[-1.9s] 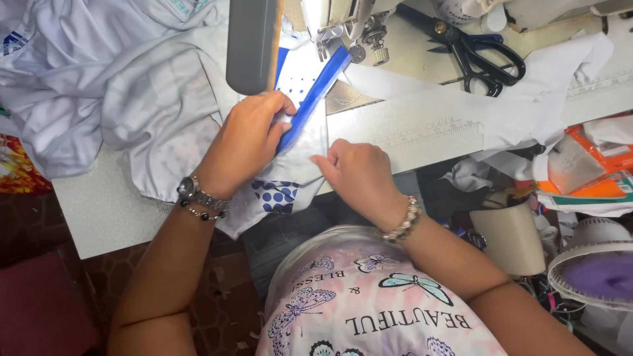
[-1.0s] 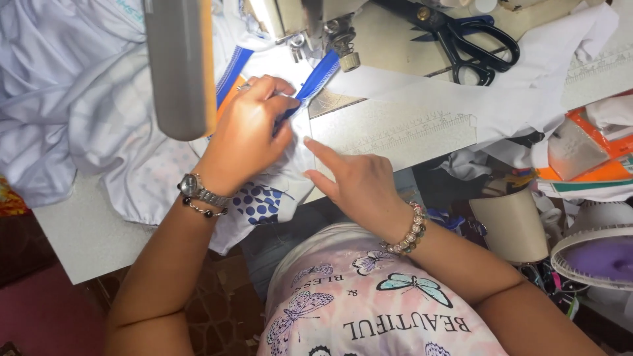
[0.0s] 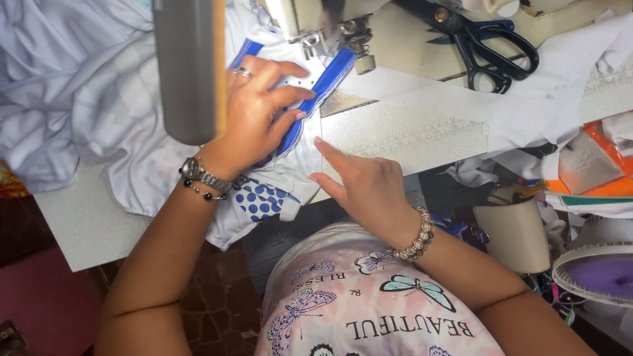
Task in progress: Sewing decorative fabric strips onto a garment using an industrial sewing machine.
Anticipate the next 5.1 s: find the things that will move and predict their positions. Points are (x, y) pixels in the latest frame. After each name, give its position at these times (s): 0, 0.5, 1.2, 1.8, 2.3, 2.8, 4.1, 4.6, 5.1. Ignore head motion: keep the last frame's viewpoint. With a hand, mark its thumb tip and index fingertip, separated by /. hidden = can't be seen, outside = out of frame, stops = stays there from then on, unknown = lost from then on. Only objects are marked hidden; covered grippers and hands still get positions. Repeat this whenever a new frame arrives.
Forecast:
white jersey with blue trim: (139, 114) (150, 122) (153, 121) (155, 119) (150, 114) (148, 115) (140, 87) (144, 85) (145, 96)
long white fabric strip: (425, 95) (425, 95) (425, 95) (425, 95) (425, 95) (425, 95) (320, 137) (325, 135) (312, 132)
left hand: (310, 107)/(311, 99) (301, 115)/(313, 102) (302, 115)/(313, 100) (300, 116)/(315, 102) (295, 118)/(312, 103) (295, 127)/(308, 106) (295, 124)/(311, 106) (295, 123)/(308, 112) (293, 125)/(310, 111)
right hand: (314, 178)/(319, 143) (319, 178)/(318, 142) (316, 164)/(337, 175) (321, 169)/(319, 139) (324, 175)/(316, 102) (322, 173)/(318, 109) (315, 143)/(321, 142) (322, 136)/(326, 147) (309, 154)/(313, 155)

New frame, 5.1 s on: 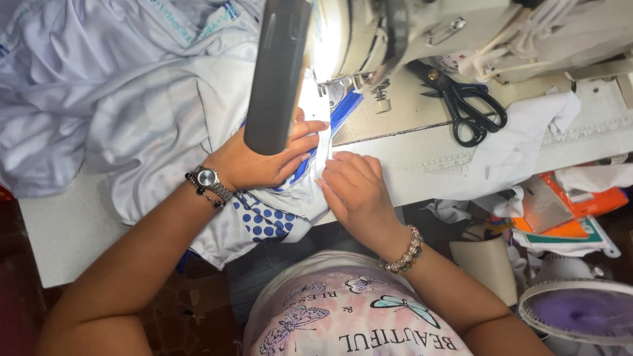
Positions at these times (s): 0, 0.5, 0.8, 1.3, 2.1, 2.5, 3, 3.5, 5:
white jersey with blue trim: (173, 114) (168, 123) (176, 118) (177, 113) (170, 124) (156, 127) (169, 126) (177, 123) (161, 121)
long white fabric strip: (326, 160) (358, 126) (334, 163) (336, 169) (334, 134) (365, 114) (370, 110) (374, 113) (336, 136)
left hand: (303, 153)/(319, 143) (315, 120)/(289, 115) (301, 124)/(306, 126) (303, 132)/(322, 121) (264, 121)/(274, 132) (293, 128)/(297, 140) (325, 175)/(326, 173) (331, 180)/(338, 148) (314, 159)/(300, 141)
right hand: (319, 180)/(321, 180) (358, 124)/(352, 129) (328, 163)/(340, 171) (328, 166)/(337, 172) (327, 138)/(327, 108) (368, 130)/(375, 110) (333, 157)/(345, 166) (365, 114)/(388, 93) (342, 144)/(338, 141)

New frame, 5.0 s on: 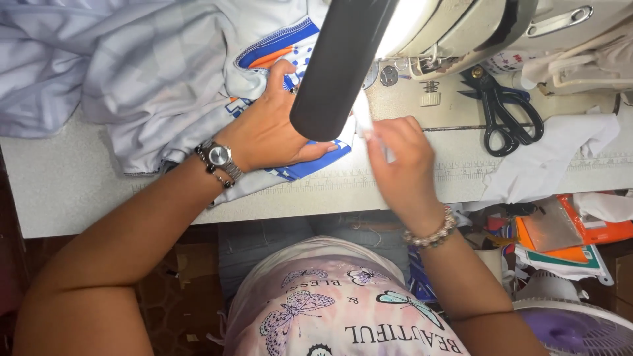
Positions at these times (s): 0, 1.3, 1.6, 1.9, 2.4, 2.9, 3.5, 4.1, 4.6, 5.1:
white jersey with blue trim: (173, 74) (193, 71) (192, 71) (190, 75) (171, 70) (187, 64) (189, 68) (162, 64) (162, 52) (162, 60)
long white fabric strip: (368, 124) (361, 156) (360, 159) (356, 146) (385, 103) (357, 140) (365, 146) (354, 136) (361, 162) (354, 168)
left hand: (336, 144)/(323, 122) (330, 148)/(348, 142) (333, 151)/(344, 145) (333, 153)/(346, 144) (300, 100)/(335, 114) (335, 122)/(345, 92) (328, 139)/(356, 123) (326, 104)/(304, 103) (327, 90)/(329, 109) (331, 141)/(352, 122)
right hand: (370, 134)/(366, 129) (358, 162)/(359, 152) (359, 158)/(363, 167) (357, 156)/(357, 151) (387, 114)/(381, 109) (356, 148)/(355, 144) (355, 159)/(355, 158) (361, 127)/(360, 138) (349, 172)/(354, 160) (350, 187)/(347, 172)

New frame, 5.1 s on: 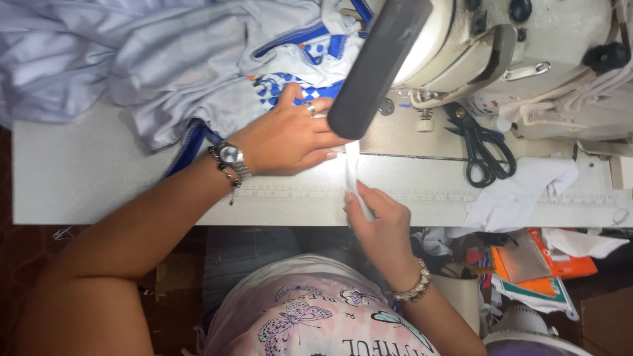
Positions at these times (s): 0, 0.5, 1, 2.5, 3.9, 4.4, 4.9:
white jersey with blue trim: (193, 64) (161, 40) (149, 6) (215, 111) (207, 94) (212, 98) (211, 101)
long white fabric strip: (354, 180) (384, 151) stops
left hand: (335, 154)/(354, 139) (152, 67)/(158, 81) (241, 146)/(225, 111) (292, 177)/(321, 158) (304, 151)/(297, 149) (347, 139)/(332, 130) (351, 128)/(335, 120)
right hand: (349, 197)/(346, 183) (366, 215)/(358, 194) (300, 112)/(299, 111) (348, 247)/(336, 253) (304, 200)/(310, 207) (367, 198)/(351, 200) (354, 186)/(353, 198)

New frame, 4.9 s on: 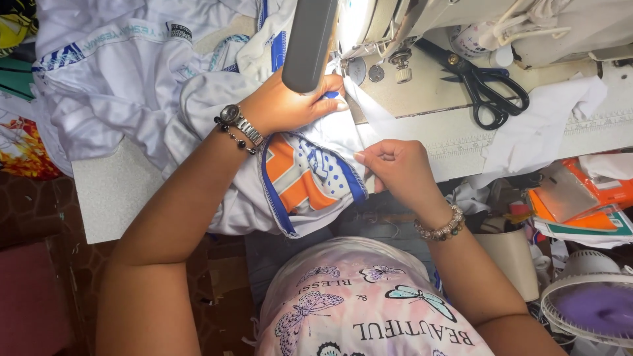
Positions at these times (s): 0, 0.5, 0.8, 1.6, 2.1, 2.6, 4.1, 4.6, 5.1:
white jersey with blue trim: (213, 109) (211, 111) (212, 108) (214, 99) (220, 89) (218, 93) (221, 94) (213, 94) (206, 96)
long white fabric strip: (376, 113) (376, 113) (376, 113) (382, 93) (350, 100) (357, 120) (359, 126) (351, 104) (436, 110)
left hand: (341, 103)/(326, 99) (339, 97)/(334, 84) (341, 139)/(351, 117) (337, 138)/(351, 107) (335, 131)/(346, 105) (333, 134)/(350, 107) (333, 141)/(349, 125) (328, 124)/(328, 114) (264, 172)/(261, 173)
right hand: (356, 156)/(359, 168) (354, 159)/(353, 126) (357, 152)/(355, 127) (386, 83)/(386, 99) (349, 118)/(343, 116) (353, 133)/(355, 130) (361, 144)/(361, 142) (354, 124)/(354, 123) (491, 140)/(513, 108)

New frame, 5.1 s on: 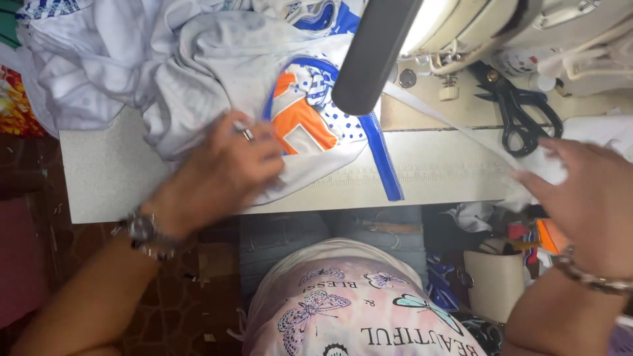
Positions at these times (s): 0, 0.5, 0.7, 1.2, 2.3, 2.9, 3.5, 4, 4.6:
white jersey with blue trim: (218, 84) (237, 85) (235, 95) (239, 99) (234, 102) (234, 81) (233, 84) (233, 87) (241, 85)
long white fabric strip: (465, 131) (406, 123) (406, 123) (406, 123) (406, 123) (406, 123) (406, 123) (419, 137) (393, 150)
left hand: (272, 175)/(270, 177) (350, 142)/(317, 135) (354, 107)/(383, 95) (367, 125)/(364, 119) (359, 166)/(371, 151) (305, 61)/(345, 82) (363, 162)/(366, 127) (352, 153)/(379, 131) (352, 157)/(374, 135)
right hand: (516, 171)/(545, 140) (374, 222)/(376, 223) (382, 175)/(381, 166) (390, 150)/(398, 142) (388, 142)/(382, 137) (401, 145)/(381, 145) (378, 166)/(380, 150) (401, 146)/(411, 136) (382, 163)/(387, 168)

